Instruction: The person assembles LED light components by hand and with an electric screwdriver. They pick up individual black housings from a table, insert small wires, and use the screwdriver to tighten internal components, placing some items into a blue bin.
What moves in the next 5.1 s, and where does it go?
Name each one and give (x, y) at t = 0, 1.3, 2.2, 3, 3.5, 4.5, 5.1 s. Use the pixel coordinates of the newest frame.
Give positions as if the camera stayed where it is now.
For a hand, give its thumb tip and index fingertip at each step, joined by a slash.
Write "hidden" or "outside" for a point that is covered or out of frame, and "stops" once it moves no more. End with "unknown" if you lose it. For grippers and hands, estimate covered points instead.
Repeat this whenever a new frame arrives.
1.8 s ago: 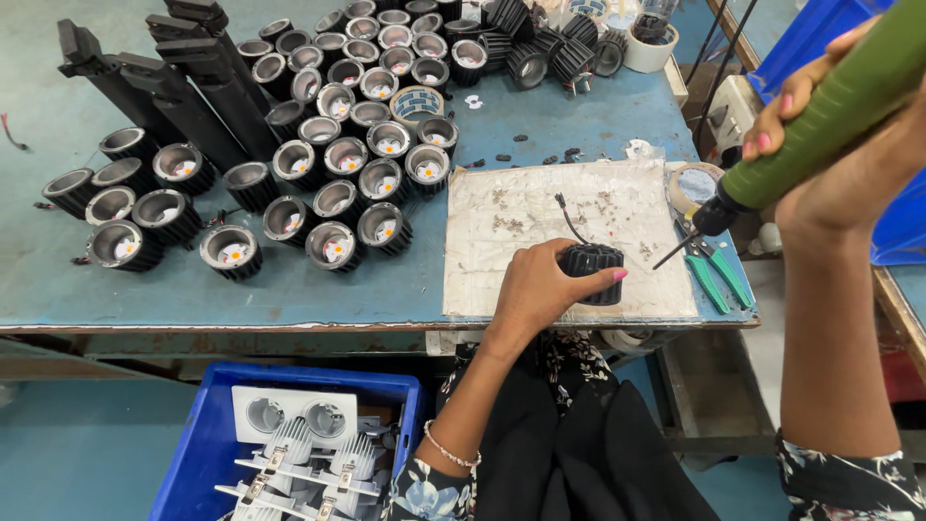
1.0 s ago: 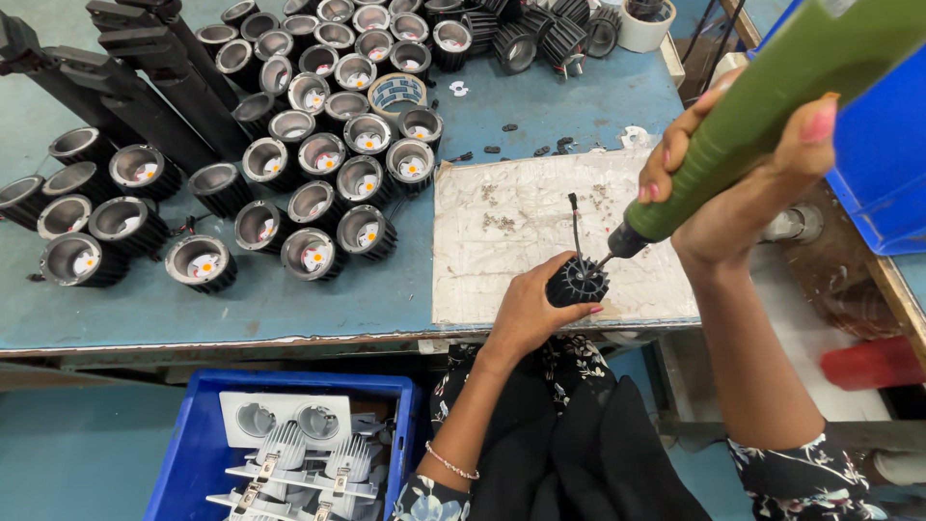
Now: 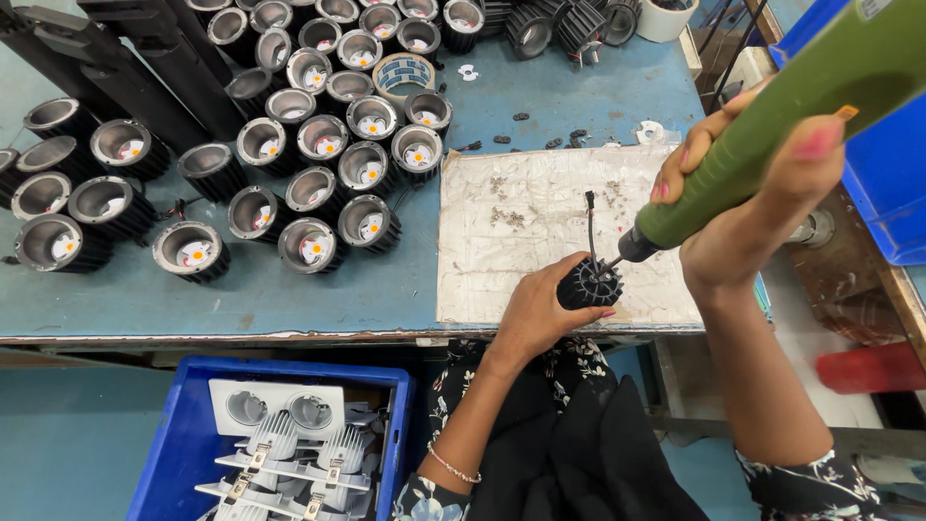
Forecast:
green electric screwdriver: (774, 119) (770, 110) (805, 98) (866, 115) (809, 124) (788, 119) (808, 121)
right hand: (787, 148)/(726, 130) (844, 151)/(701, 135) (919, 144)/(745, 114) outside/(796, 131) (918, 151)/(760, 139) (706, 117)/(746, 118) (709, 132)/(730, 145)

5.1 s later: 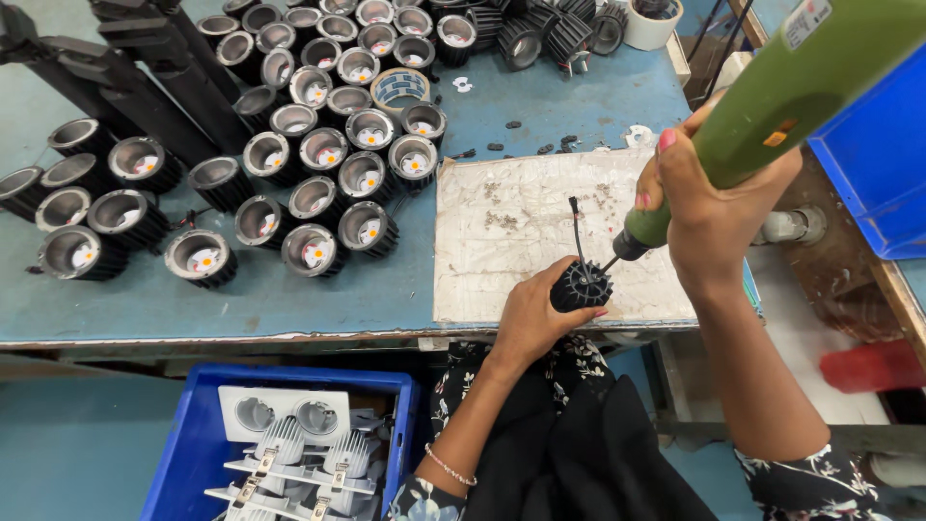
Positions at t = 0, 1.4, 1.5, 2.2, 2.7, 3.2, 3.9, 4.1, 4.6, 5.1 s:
green electric screwdriver: (760, 116) (801, 233) (801, 233) (875, 140) (854, 118) (787, 120) (752, 114) stops
black finned LED housing with wire: (580, 288) (492, 298) (477, 299) (541, 290) (580, 287) (584, 288) stops
left hand: (606, 314)/(578, 262) (500, 282)/(504, 270) (486, 284)/(488, 264) (585, 302)/(521, 276) (586, 314)/(572, 241) (602, 309)/(590, 246) (601, 310)/(592, 250) stops
right hand: (669, 129)/(689, 141) (904, 91)/(776, 86) (899, 92)/(771, 89) outside/(833, 101) outside/(809, 125) (889, 133)/(734, 133) (852, 133)/(717, 127) (831, 130)/(705, 129) (731, 120)/(702, 125) (820, 127)/(697, 133)

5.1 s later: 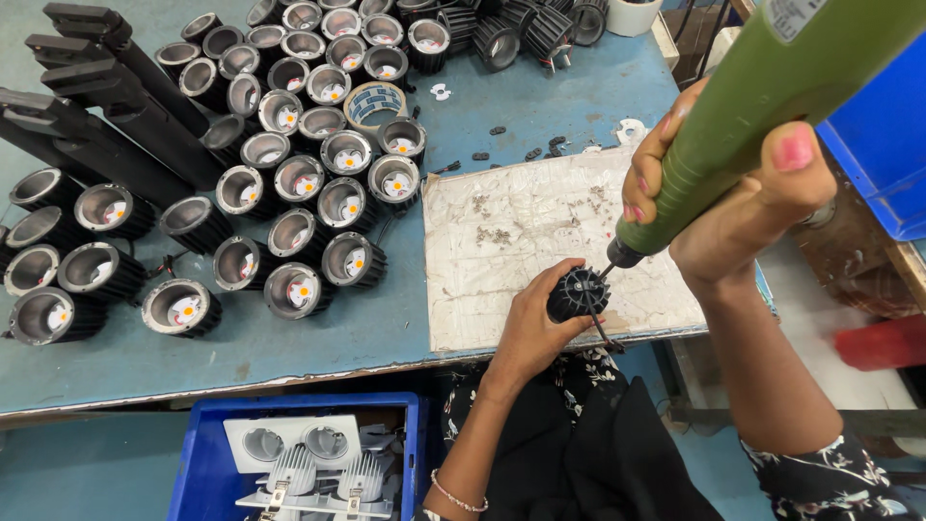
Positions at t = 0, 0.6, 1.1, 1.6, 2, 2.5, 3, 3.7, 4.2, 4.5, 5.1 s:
green electric screwdriver: (731, 119) (721, 120) (717, 113) (715, 115) (708, 108) (705, 106) (726, 103) (925, 110) (878, 100) (877, 64) (791, 65)
left hand: (596, 322)/(582, 261) (582, 287)/(581, 280) (583, 286)/(581, 279) (581, 286)/(580, 281) (580, 289)/(580, 281) (578, 289)/(578, 283) (590, 295)/(585, 284) (584, 291)/(584, 282) (583, 290)/(583, 274) (598, 286)/(588, 279) (597, 298)/(590, 285)
right hand: (810, 147)/(675, 142) (782, 140)/(667, 143) (776, 129)/(654, 153) (735, 150)/(659, 135) (747, 119)/(654, 139) (744, 127)/(654, 144) (792, 100)/(676, 131) outside/(853, 111) outside/(791, 132) outside/(778, 118) (846, 84)/(712, 118)

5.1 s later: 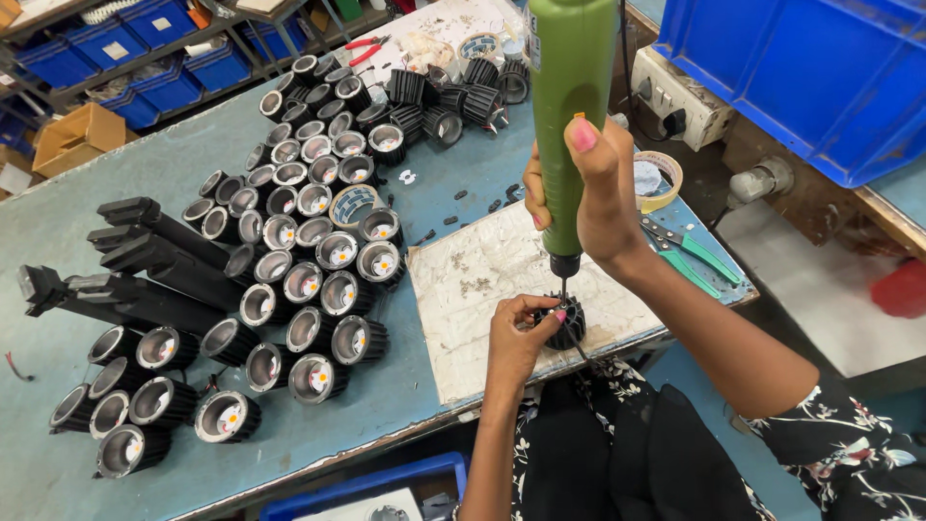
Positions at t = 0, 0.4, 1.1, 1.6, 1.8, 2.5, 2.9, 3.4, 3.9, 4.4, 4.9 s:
green electric screwdriver: (567, 113) (551, 118) (538, 130) (631, 92) (686, 90) (655, 111) (556, 141) (546, 140) (527, 156) (560, 138) (626, 98)
left hand: (563, 316)/(556, 306) (564, 313)/(558, 306) (564, 317)/(556, 305) (564, 309)/(558, 303) (555, 303)/(548, 300) (571, 327)/(543, 282) (586, 343)/(554, 291) (584, 341)/(553, 291) (585, 341)/(552, 295) (578, 337)/(550, 291) (557, 317)/(544, 301)
right hand: (583, 123)/(545, 158) (564, 141)/(536, 166) (544, 150)/(517, 157) (684, 40)/(594, 82) (741, 30)/(650, 80) (695, 94)/(608, 124) (578, 139)/(535, 172) (559, 155)/(535, 164) (495, 187)/(519, 151) (512, 159)/(542, 134) (569, 68)/(618, 50)

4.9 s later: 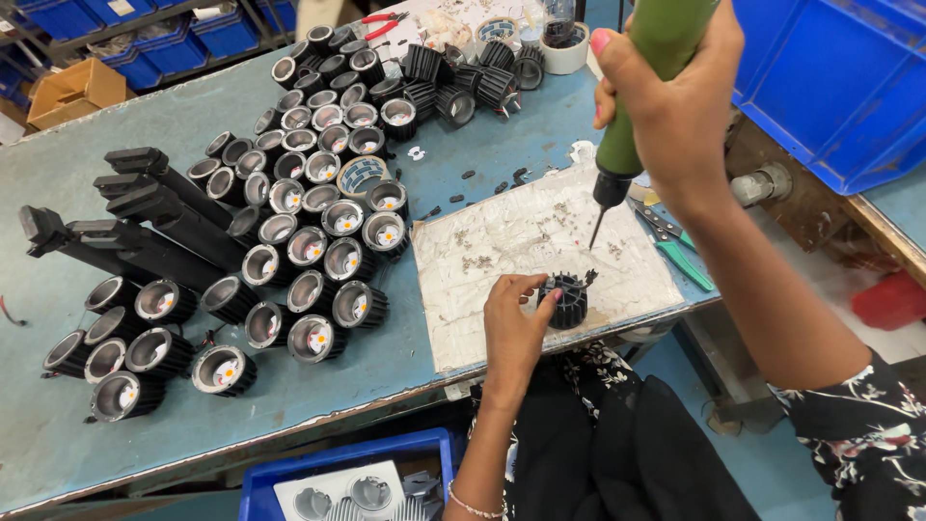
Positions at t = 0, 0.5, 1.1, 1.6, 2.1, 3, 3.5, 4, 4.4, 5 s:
green electric screwdriver: (651, 61) (666, 54) (669, 54) (690, 48) (665, 30) (573, 31) stops
small black plastic wire clamp: (548, 282) (512, 264) (507, 266) (483, 285) (482, 282) (489, 271) (459, 278) (454, 281) (457, 281) (470, 265)
left hand: (557, 293)/(545, 277) (511, 263)/(510, 264) (507, 275)/(507, 264) (479, 292)/(483, 283) (478, 288)/(478, 283) (488, 272)/(486, 267) (462, 288)/(458, 268) (458, 284)/(447, 267) (461, 283)/(458, 286) (468, 271)/(469, 267)
right hand: (597, 34)/(645, 21) (614, 44)/(637, 46) (608, 64)/(639, 58) (642, 60)/(668, 59) (633, 53)/(657, 35) (564, 167)/(560, 174) (557, 212)/(550, 212) (501, 262)/(504, 263) (514, 217)/(508, 217) (549, 228)/(553, 221)

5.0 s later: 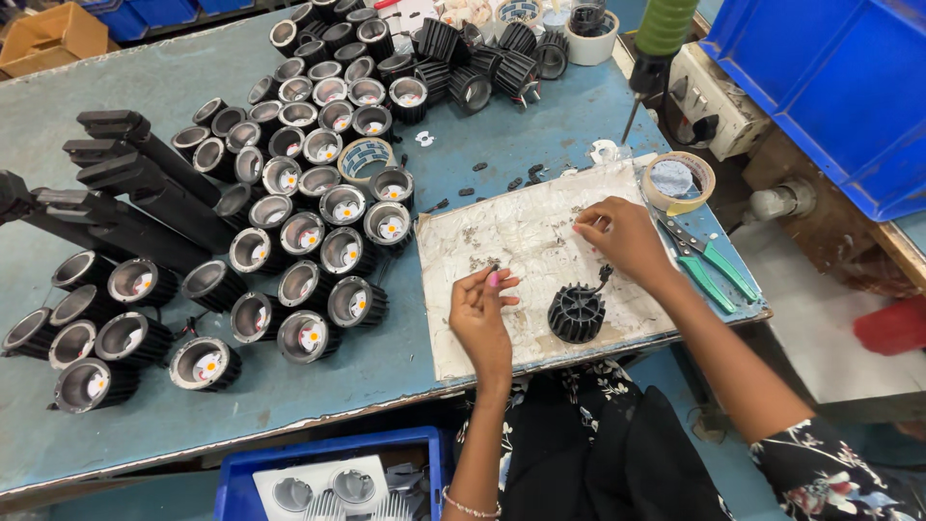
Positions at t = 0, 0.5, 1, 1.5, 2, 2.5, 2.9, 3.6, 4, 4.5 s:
small black plastic wire clamp: (495, 268) (523, 253) (526, 255) (529, 256) (516, 255) (517, 252) (518, 254) (558, 242) (593, 247) (591, 230)
left hand: (493, 275)/(493, 270) (516, 258)/(519, 254) (520, 259)/(525, 255) (525, 259)/(522, 255) (513, 257)/(515, 251) (509, 255)/(514, 245) (513, 258)/(515, 251) (553, 243)/(557, 235) (595, 249)/(595, 241) (586, 229)/(577, 216)
right hand: (578, 230)/(582, 223) (547, 245)/(548, 245) (536, 254)/(536, 253) (530, 254)/(526, 253) (604, 201)/(599, 194) (596, 207)/(593, 199) (596, 207)/(595, 199) (567, 244)/(557, 239) (607, 255)/(600, 252) (601, 247)/(596, 227)

